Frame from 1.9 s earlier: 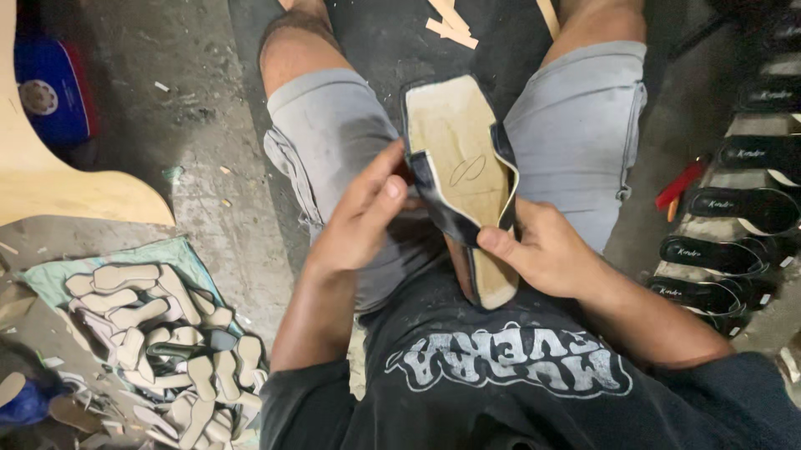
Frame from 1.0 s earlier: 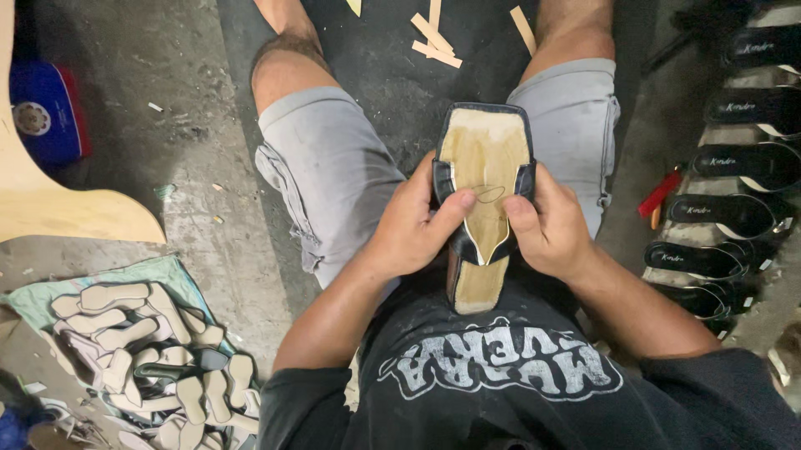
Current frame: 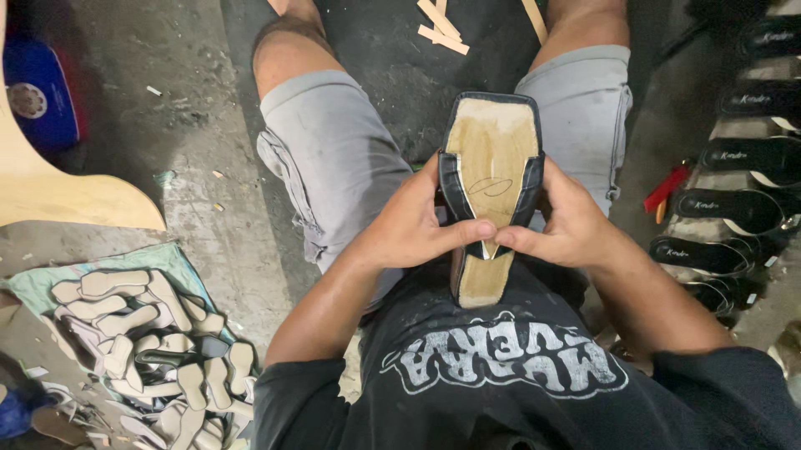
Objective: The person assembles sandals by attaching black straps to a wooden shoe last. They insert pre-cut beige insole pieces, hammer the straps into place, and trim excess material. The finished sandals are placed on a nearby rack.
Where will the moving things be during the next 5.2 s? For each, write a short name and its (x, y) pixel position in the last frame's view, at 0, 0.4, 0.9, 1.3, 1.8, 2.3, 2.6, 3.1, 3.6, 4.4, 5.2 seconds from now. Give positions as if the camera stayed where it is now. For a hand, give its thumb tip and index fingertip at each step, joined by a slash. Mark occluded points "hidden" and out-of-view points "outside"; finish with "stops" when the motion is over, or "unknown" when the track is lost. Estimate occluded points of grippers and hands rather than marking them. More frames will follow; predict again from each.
black sandal with gold ornament: (488, 198) (503, 195) (503, 123) (526, 105) (501, 121) (508, 126) (498, 124) (499, 129) (536, 194) (302, 140) outside
brown wooden shoe last: (456, 265) (464, 255) (380, 121) (404, 131) (431, 129) (468, 107) (464, 103) (463, 107) (597, 220) (465, 218) (465, 218)
beige filler strip: hidden hidden (670, 48) (580, 79) (605, 48) (506, 138) (513, 130) (502, 123) (489, 156) hidden hidden
left hand: (485, 229)/(478, 156) (465, 156)/(479, 132) (432, 122)/(355, 64) (445, 108)/(411, 70) (442, 112)/(411, 82) (442, 102)/(431, 82) (465, 113)/(425, 78) (450, 103)/(426, 77) (454, 127)/(455, 90) (120, 152)/(224, 61) (480, 59)/(484, 44)
right hand: (502, 238)/(505, 158) (546, 143)/(516, 150) (562, 190)/(543, 196) (565, 88)/(573, 93) (605, 60)/(607, 56) (547, 138)/(544, 130) (528, 129)/(533, 116) (516, 144)/(529, 134) (565, 206)/(609, 136) (493, 238)/(481, 172) outside

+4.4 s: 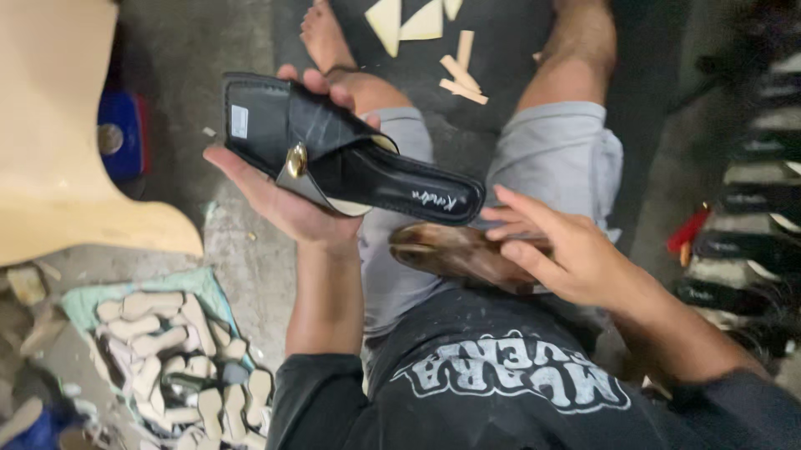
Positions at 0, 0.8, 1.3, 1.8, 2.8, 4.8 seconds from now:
black sandal with gold ornament: (344, 150) outside outside outside hidden hidden
brown wooden shoe last: (466, 256) (466, 256) (466, 256) (466, 256) (468, 206) (487, 227)
black sandal sole with tan underside: hidden hidden hidden (587, 140) (456, 272) (436, 130)
left hand: (202, 156)/(289, 88) (497, 94)/(500, 82) (497, 76)/(498, 68) (579, 207)/(599, 96) (428, 156)/(476, 145) (454, 161)/(428, 147)
right hand: (509, 246)/(498, 186) outside outside (639, 269)/(679, 230) (544, 223)/(553, 170) outside

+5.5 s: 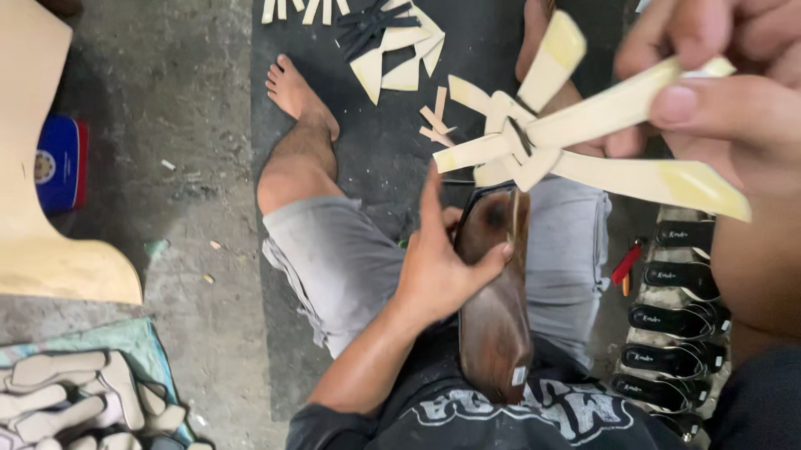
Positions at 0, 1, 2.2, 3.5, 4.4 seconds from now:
brown wooden shoe last: (493, 294) (509, 338) (501, 306) (522, 308) (519, 317)
black sandal sole with tan underside: (461, 250) hidden (502, 208) (523, 216) (512, 237)
black woven strap with cream lining: (526, 140) (578, 221) (574, 257) (520, 312) (504, 324)
left hand: (502, 252)/(430, 172) (527, 270)/(494, 201) (504, 273)/(493, 213) (512, 301)/(511, 218) (488, 320)/(498, 262)
right hand: (661, 93)/(695, 62) (767, 179)/(796, 141) (571, 265)/(591, 239) (546, 297)/(557, 278) (546, 282)/(537, 270)

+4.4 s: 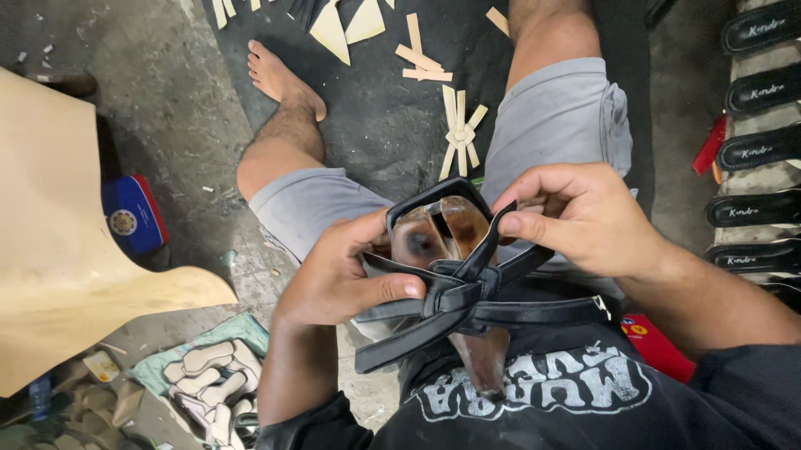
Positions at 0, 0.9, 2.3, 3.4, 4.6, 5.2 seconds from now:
brown wooden shoe last: (461, 281) (477, 289) (527, 254) (537, 298) (417, 277) (422, 261)
black sandal sole with tan underside: (436, 195) (467, 193) (509, 175) (533, 246) (434, 241) (441, 215)
black woven strap with cream lining: (461, 288) (490, 283) (528, 219) (553, 268) (407, 259) (412, 245)
left hand: (423, 294)/(431, 225) (445, 287)/(441, 207) (425, 270)/(438, 275) (481, 297)/(534, 251) (393, 287)/(439, 247) (411, 274)/(429, 232)
right hand: (511, 225)/(502, 213) (533, 246)/(512, 217) (562, 184)/(556, 156) (600, 224)/(558, 187) (478, 261)/(478, 265) (518, 234)/(494, 209)

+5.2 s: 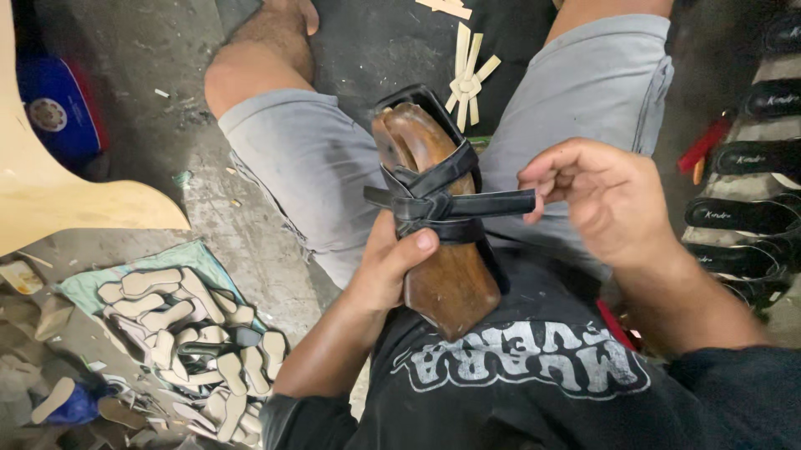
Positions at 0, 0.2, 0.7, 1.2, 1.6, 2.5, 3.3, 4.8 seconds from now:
brown wooden shoe last: (436, 225) (440, 233) (482, 272) (542, 243) (564, 269) (406, 114) (430, 105) (437, 113)
black sandal sole with tan underside: (466, 175) (469, 176) (514, 261) (509, 203) (537, 228) (445, 127) (462, 129) (460, 138)
black woven strap with cream lining: (428, 205) (430, 211) (456, 302) (562, 207) (569, 242) (460, 104) (477, 121) (487, 126)
hammer with wooden handle: hidden hidden hidden hidden hidden (572, 142) (668, 151) (507, 173)
bunch of beige strips: hidden hidden hidden hidden hidden (583, 88) (648, 54) hidden
left hand: (428, 240)/(443, 190) (424, 247)/(449, 193) (448, 340)/(511, 244) (472, 192)/(472, 199) (522, 220)/(529, 201) (375, 148)/(328, 90) (393, 122)/(372, 101) (395, 124)/(372, 101)
right hand: (560, 213)/(530, 177) (519, 205)/(516, 193) (547, 321)/(436, 186) (626, 82)/(592, 104) (679, 133)/(611, 138) (533, 149)/(540, 140) (659, 210)/(695, 135) (528, 226)/(523, 183)

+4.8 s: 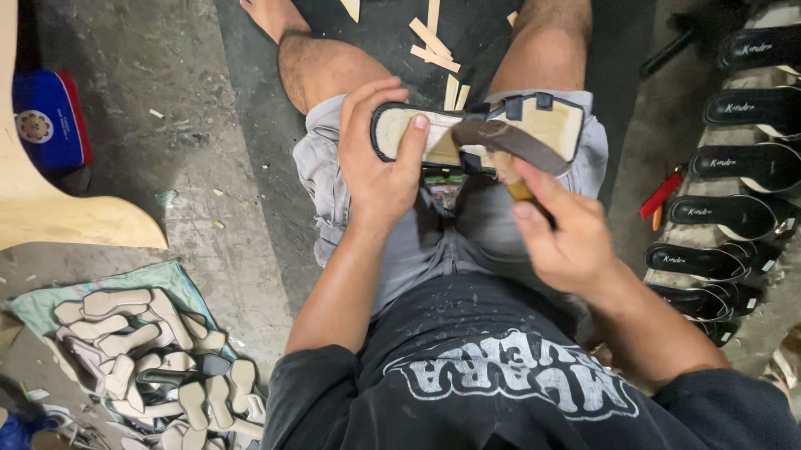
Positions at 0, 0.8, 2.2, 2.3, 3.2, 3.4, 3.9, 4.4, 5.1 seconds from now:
brown wooden shoe last: (457, 110) (465, 113) (469, 138) (472, 135) (472, 147) (512, 159) (482, 166) stops
black sandal sole with tan underside: (476, 135) (462, 140) (477, 227) (489, 233) (477, 238) (482, 231) (504, 194) stops
black woven strap with cream lining: (501, 125) (490, 135) (504, 184) (515, 180) (519, 188) (523, 193) (529, 175) stops
hammer with wooden handle: (516, 169) (623, 247) hidden hidden hidden hidden hidden hidden hidden
bunch of beige strips: hidden hidden hidden hidden hidden (653, 64) (580, 98) (550, 64) (491, 72)
beige filler strip: hidden hidden hidden hidden hidden (662, 96) (594, 137) (604, 119) (642, 149)
left hand: (417, 119)/(398, 96) (414, 115)/(400, 98) (437, 155)/(420, 137) (439, 152)/(423, 132) (425, 176)/(420, 150) (481, 171)/(468, 140) (541, 141)/(606, 73) (486, 133)/(468, 24) (424, 205)/(440, 123)
right hand: (533, 218)/(531, 178) (578, 239)/(575, 202) (531, 149)/(534, 136) (519, 124)/(519, 109) (576, 112)/(577, 108) (668, 114)/(665, 110) (615, 171)/(618, 162) (627, 149)/(634, 146) (643, 178)/(660, 145)

